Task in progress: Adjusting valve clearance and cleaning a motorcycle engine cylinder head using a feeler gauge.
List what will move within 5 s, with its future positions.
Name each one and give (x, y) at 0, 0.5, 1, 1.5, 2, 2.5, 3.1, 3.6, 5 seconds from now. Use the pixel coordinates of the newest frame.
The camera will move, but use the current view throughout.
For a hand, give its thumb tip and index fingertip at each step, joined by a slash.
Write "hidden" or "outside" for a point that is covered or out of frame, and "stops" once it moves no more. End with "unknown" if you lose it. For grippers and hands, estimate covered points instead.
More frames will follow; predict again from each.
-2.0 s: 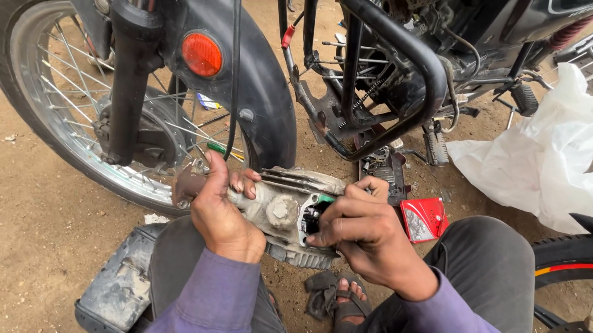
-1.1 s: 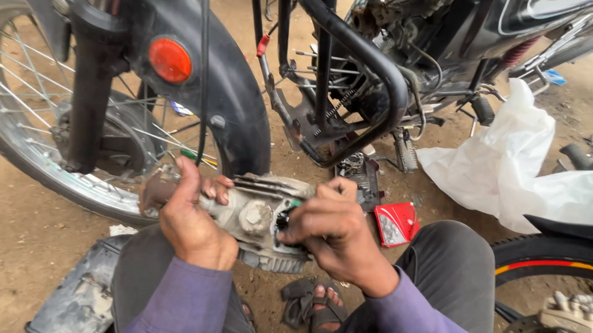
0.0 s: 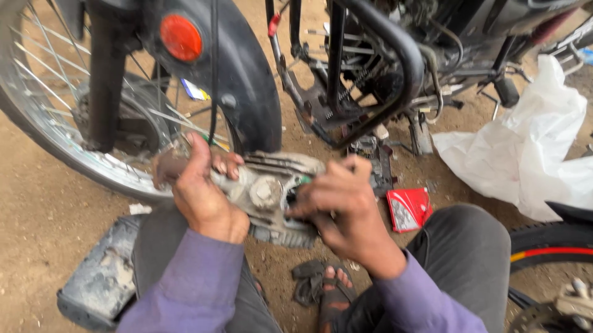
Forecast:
grey finned metal cylinder head: (269, 197) (270, 195) (268, 196) (261, 190) (260, 192) (264, 188) (263, 190) (259, 194) (277, 212)
left hand: (186, 133)/(208, 161) (192, 135)/(213, 164) (190, 140)/(206, 154) (193, 132)/(204, 156) (184, 132)/(203, 158) (180, 136)/(202, 161) (173, 135)/(196, 150) (165, 135)/(191, 164) (201, 157)/(219, 187)
right hand: (301, 205)/(292, 211) (299, 208)/(291, 210) (297, 206)/(288, 208) (290, 201)/(278, 206) (286, 199)/(280, 199) (291, 193)/(289, 186) (331, 187)/(334, 178) (308, 208)/(300, 217) (349, 220)/(340, 224)

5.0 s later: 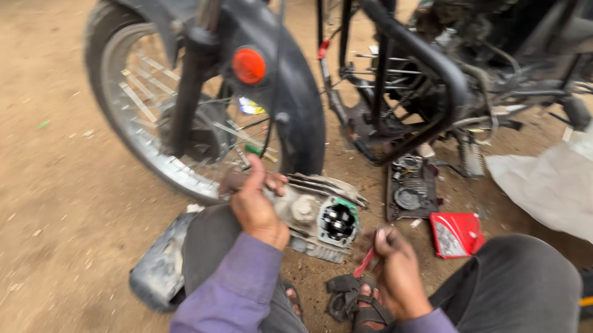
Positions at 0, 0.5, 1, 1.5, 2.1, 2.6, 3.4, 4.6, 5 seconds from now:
grey finned metal cylinder head: (310, 214) (265, 251) (83, 206) (180, 220) (190, 233) (179, 228) (177, 230) (173, 232) (182, 224)
thin red metal blade tool: (365, 262) (317, 282) (296, 210) (284, 223) hidden hidden hidden hidden hidden
left hand: (248, 156)/(260, 185) (204, 207)/(215, 221) outside (97, 229)/(121, 234) (147, 229)/(141, 239) (155, 220)/(118, 251) (150, 223)/(110, 250) (151, 225)/(111, 252) (171, 211)/(130, 213)
right hand: (380, 231)/(371, 234) (330, 254)/(322, 256) (304, 190)/(299, 189) (281, 199)/(278, 203) (218, 229)/(215, 225) (194, 227)/(181, 230) (198, 219)/(180, 232) (190, 222)/(177, 238) (225, 212)/(221, 206)

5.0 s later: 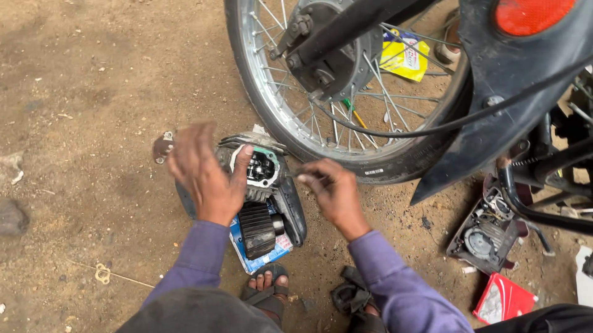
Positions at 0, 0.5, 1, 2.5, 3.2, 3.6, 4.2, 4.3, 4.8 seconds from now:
left hand: (251, 149)/(210, 126) (268, 177)/(239, 124) (267, 189)/(242, 125) (255, 176)/(242, 128) (280, 177)/(255, 127) (272, 173)/(250, 129) (278, 176)/(255, 130) (273, 169)/(255, 131) (271, 178)/(253, 126)
right hand: (300, 178)/(299, 170) (282, 201)/(277, 185) (287, 200)/(279, 187) (297, 185)/(288, 172) (295, 187)/(287, 173) (311, 159)/(311, 151) (293, 190)/(288, 176) (296, 179)/(292, 168) (287, 188)/(285, 177)

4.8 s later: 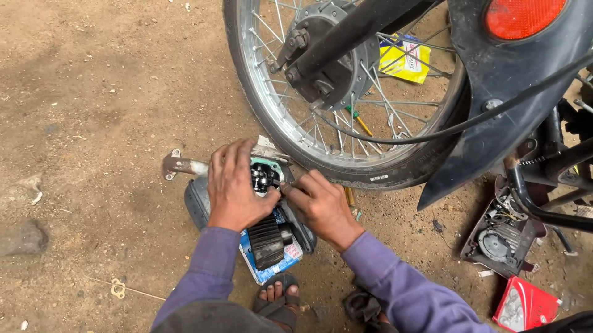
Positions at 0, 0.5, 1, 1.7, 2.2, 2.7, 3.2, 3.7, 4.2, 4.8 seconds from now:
thin red metal blade tool: hidden hidden (286, 189) hidden hidden (286, 186) (297, 193) (295, 196) (309, 192) (292, 198)
right hand: (287, 198)/(284, 188) (309, 172)/(305, 164) (291, 199)/(290, 194) (321, 172)/(323, 170) (290, 196)/(290, 187) (290, 197)/(286, 190) (284, 192)/(289, 189) (280, 195)/(284, 194) (299, 190)/(303, 189) (278, 192)/(281, 196)

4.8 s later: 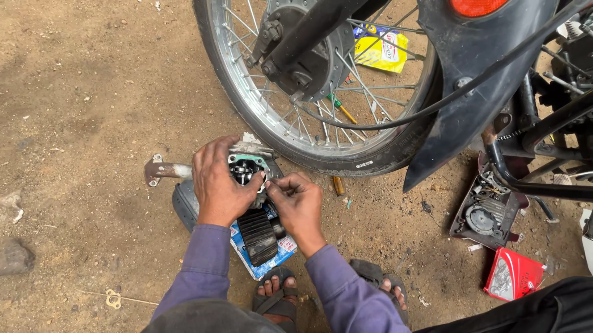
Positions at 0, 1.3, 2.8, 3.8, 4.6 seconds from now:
thin red metal blade tool: (281, 191) (281, 192) (289, 186) (292, 169) (288, 170)
left hand: (260, 176)/(235, 141) (262, 179)/(234, 140) (261, 185)/(234, 140) (268, 181)/(235, 138) (267, 185)/(235, 137)
right hand: (266, 185)/(270, 188) (267, 192)/(272, 196) (277, 188)/(279, 180) (281, 180)/(280, 173) (279, 182)/(279, 176)

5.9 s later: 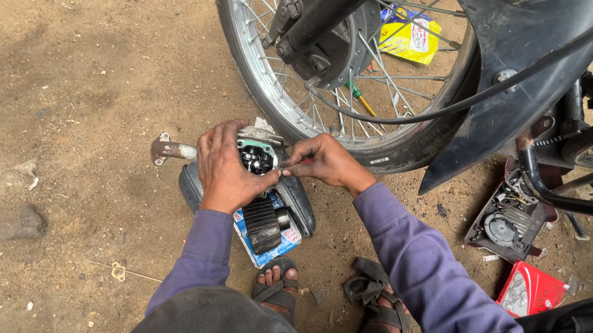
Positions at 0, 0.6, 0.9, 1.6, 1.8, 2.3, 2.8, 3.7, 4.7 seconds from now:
thin red metal blade tool: (297, 163) (300, 159) (299, 159) (301, 157) (300, 156) (297, 154) (299, 159) (288, 156) (281, 150)
left hand: (276, 176)/(245, 127) (276, 175)/(245, 128) (275, 176)/(244, 127) (277, 176)/(242, 129) (277, 173)/(245, 131) (273, 166)/(244, 132) (275, 174)/(246, 131) (266, 167)/(246, 132) (262, 170)/(246, 132)
right hand: (288, 173)/(291, 168) (288, 171)/(292, 167) (288, 171)/(291, 167) (287, 171)/(287, 165) (287, 168)/(288, 162) (286, 161)/(289, 159) (284, 172)/(283, 162) (273, 162)/(278, 157) (270, 163)/(280, 155)

